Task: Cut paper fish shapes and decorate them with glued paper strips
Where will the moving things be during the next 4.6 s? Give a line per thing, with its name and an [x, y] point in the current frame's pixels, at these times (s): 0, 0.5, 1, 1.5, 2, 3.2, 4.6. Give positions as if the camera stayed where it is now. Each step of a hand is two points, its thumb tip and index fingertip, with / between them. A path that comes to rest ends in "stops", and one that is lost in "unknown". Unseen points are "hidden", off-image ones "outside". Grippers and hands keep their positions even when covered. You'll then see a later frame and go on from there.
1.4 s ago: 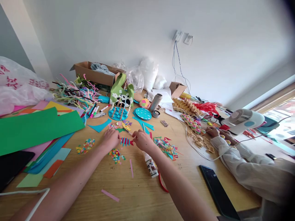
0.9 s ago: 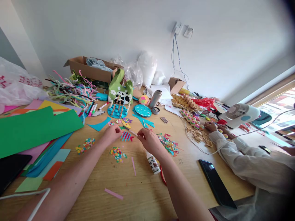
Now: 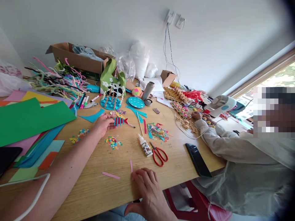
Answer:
red and blue striped paper fish: [120, 122] [121, 123] [113, 127] [108, 126] [108, 124] [109, 127] [110, 128]
pink paper strip: [131, 166] [127, 188] [124, 135] [109, 131] stops
left hand: [116, 121]/[114, 117] [117, 124]/[116, 120] [108, 130]/[106, 123] [103, 129]/[100, 121] [104, 130]/[104, 125] [107, 131]/[106, 128] [108, 130]/[106, 128]
right hand: [124, 210]/[131, 175] [131, 204]/[128, 198] [132, 135]/[130, 136] [115, 131]/[115, 131] [113, 133]/[116, 133] [113, 132]/[119, 129] [112, 133]/[119, 129]

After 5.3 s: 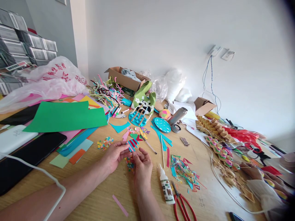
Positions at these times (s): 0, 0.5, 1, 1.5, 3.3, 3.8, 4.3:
red and blue striped paper fish: [133, 144] [133, 144] [132, 144] [140, 149] [131, 141] stops
pink paper strip: [120, 206] [120, 206] [120, 206] [120, 206] [120, 206] [120, 208] [127, 184]
left hand: [129, 146]/[129, 144] [130, 145]/[129, 144] [129, 145]/[129, 143] [135, 150]/[135, 149] [131, 147]/[129, 146] stops
right hand: [134, 151]/[140, 149] [134, 151]/[140, 150] [135, 151]/[140, 149] [135, 151]/[139, 148] [152, 152]/[154, 148] outside/[124, 218] outside

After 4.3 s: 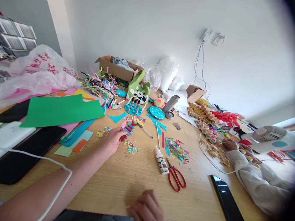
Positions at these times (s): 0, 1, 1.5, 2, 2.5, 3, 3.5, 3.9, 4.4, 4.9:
pink paper strip: [129, 163] [136, 136] [136, 133] [135, 130] [130, 132] stops
right hand: [137, 200]/[134, 204] [140, 133]/[139, 140] [138, 134]/[140, 139] [138, 133]/[138, 137] [133, 134]/[133, 139] [132, 134]/[133, 140] [133, 135]/[134, 140] [134, 134]/[135, 140] [132, 134]/[133, 140] [131, 135]/[132, 140]

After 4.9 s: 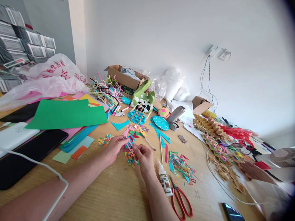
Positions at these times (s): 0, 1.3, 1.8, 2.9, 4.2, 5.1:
red and blue striped paper fish: [130, 142] [134, 144] [133, 144] [130, 141] [130, 140] [125, 135]
pink paper strip: [129, 146] [131, 148] [130, 148] [130, 146] [130, 144] [124, 140]
pink paper strip: [132, 144] [133, 146] [133, 146] [133, 146] [133, 144] [126, 137]
red-handled scissors: [180, 198] [180, 198] [180, 198] [180, 198] hidden [127, 161]
left hand: [132, 139]/[132, 141] [134, 143]/[134, 145] [132, 143]/[131, 144] [132, 141]/[130, 143] [131, 142]/[129, 141] [126, 136]/[124, 135]
right hand: [133, 145]/[133, 151] [133, 147]/[134, 151] [134, 149]/[134, 152] [144, 142]/[142, 145] unknown

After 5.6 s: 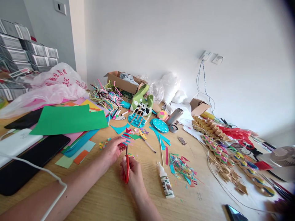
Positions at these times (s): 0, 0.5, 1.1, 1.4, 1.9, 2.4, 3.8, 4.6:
red and blue striped paper fish: [125, 137] [128, 138] [129, 139] [128, 139] [128, 139] [128, 141] [123, 134] [130, 144]
pink paper strip: [125, 142] [127, 142] [129, 143] [129, 144] [129, 144] [128, 146] [122, 139] [129, 147]
pink paper strip: [127, 139] [129, 140] [131, 142] [131, 142] [131, 142] [130, 143] [124, 137] [131, 146]
red-handled scissors: [127, 165] [128, 165] [130, 163] [130, 163] [130, 163] [130, 163] [117, 172] [120, 178]
left hand: [126, 139]/[124, 139] [128, 141]/[126, 140] [130, 142]/[128, 142] [130, 142]/[128, 142] [130, 142]/[129, 142] [130, 143]/[129, 143] [122, 137]/[122, 135] [130, 144]/[130, 143]
right hand: [124, 155]/[123, 167] [125, 155]/[125, 166] [127, 154]/[126, 165] [128, 153]/[126, 165] [128, 153]/[127, 165] [128, 153]/[125, 163] [120, 177]/[120, 174] [135, 151]/[134, 155]

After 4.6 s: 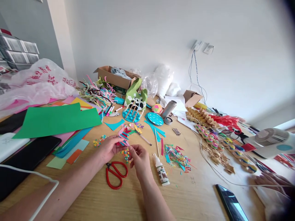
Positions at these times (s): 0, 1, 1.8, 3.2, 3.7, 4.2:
red and blue striped paper fish: [124, 139] [128, 146] [128, 147] stops
pink paper strip: [123, 142] [126, 149] [126, 151] stops
pink paper strip: [125, 141] [128, 147] [128, 150] stops
left hand: [124, 139]/[124, 139] [132, 146]/[132, 144] stops

